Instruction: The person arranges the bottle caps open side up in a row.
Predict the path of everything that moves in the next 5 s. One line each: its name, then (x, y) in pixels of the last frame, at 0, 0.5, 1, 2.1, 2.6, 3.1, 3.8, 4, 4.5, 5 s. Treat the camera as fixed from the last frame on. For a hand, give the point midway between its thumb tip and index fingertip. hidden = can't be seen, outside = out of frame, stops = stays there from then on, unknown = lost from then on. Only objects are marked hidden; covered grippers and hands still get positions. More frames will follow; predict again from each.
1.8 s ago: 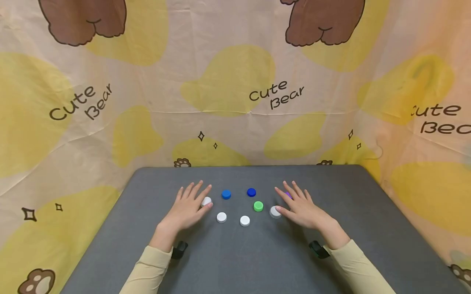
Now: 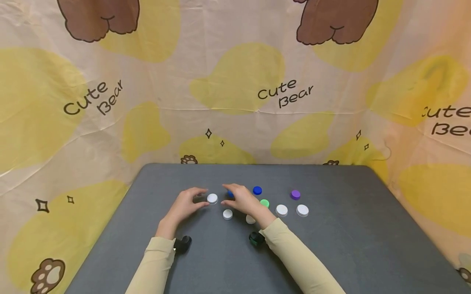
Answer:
white bottle cap with clear rim: (212, 198) (212, 198) (212, 199) (212, 199) (212, 197) (211, 200) (207, 208) (205, 211) (199, 218) (197, 220)
left hand: (205, 198) (206, 199) (208, 199) (208, 200) (208, 198) (206, 200) (203, 210) (201, 213) (194, 221) (191, 220)
right hand: (219, 195) (215, 194) (213, 199) (212, 200) (212, 198) (210, 201) (205, 209) (204, 212) (198, 218) (196, 220)

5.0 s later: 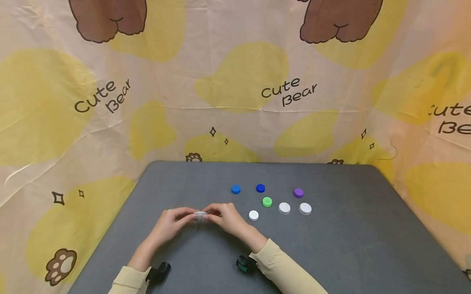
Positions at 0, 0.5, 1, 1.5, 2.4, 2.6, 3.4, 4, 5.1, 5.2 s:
white bottle cap with clear rim: (200, 216) (198, 216) (197, 218) (194, 218) (186, 227) (184, 229) (180, 230) stops
left hand: (195, 216) (192, 214) (192, 218) (188, 219) (181, 229) (179, 230) (174, 232) (172, 232) (203, 212) (207, 210)
right hand: (200, 216) (198, 216) (197, 218) (193, 221) (186, 230) (184, 232) (179, 234) (179, 233) (210, 211) (214, 209)

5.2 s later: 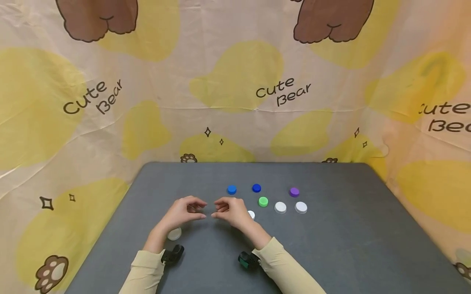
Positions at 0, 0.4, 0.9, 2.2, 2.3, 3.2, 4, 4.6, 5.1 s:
small white bottle cap: (227, 211) (227, 211) (227, 211) (226, 211) (226, 211) (221, 211) (212, 217) (205, 218) (203, 223)
left hand: (203, 211) (216, 210) (221, 211) (223, 213) (223, 212) (218, 212) (209, 218) (201, 219) (198, 221)
right hand: (210, 210) (224, 205) (228, 208) (224, 213) (224, 212) (219, 213) (209, 219) (203, 219) (202, 222)

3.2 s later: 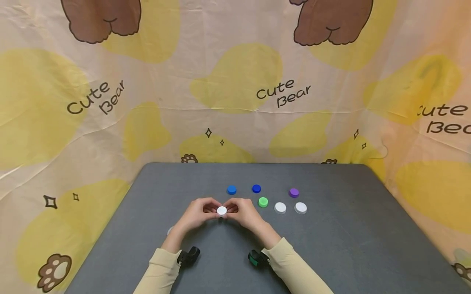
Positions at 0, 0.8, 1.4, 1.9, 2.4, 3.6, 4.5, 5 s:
small white bottle cap: (222, 211) (213, 217) (206, 217) (204, 223) (203, 222) (195, 227) (193, 234) (194, 235)
left hand: (219, 211) (209, 217) (201, 218) (199, 220) (198, 222) (191, 229) (190, 236) (190, 236)
right hand: (219, 212) (210, 219) (204, 219) (202, 222) (202, 221) (194, 230) (193, 237) (193, 238)

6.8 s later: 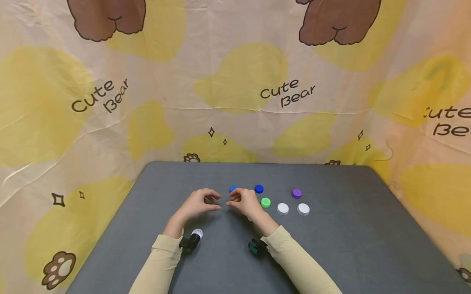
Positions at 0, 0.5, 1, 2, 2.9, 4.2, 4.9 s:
light blue bottle cap: (233, 189) (233, 189) (234, 189) (234, 190) (233, 192) (228, 208) (222, 220)
left hand: (218, 204) (226, 197) (228, 190) (230, 191) (230, 193) (225, 210) (219, 222)
right hand: (225, 200) (232, 194) (233, 192) (233, 192) (231, 195) (226, 211) (221, 224)

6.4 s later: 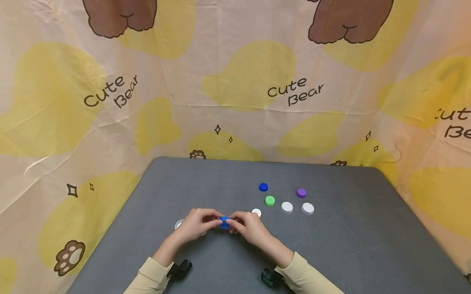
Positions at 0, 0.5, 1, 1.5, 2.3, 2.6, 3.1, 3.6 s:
light blue bottle cap: (224, 222) (223, 222) (222, 221) (222, 220) (220, 225) (219, 228) stops
left hand: (220, 222) (220, 222) (219, 222) (218, 222) (216, 227) stops
right hand: (223, 223) (222, 222) (222, 220) (220, 223) (219, 228) (218, 231) stops

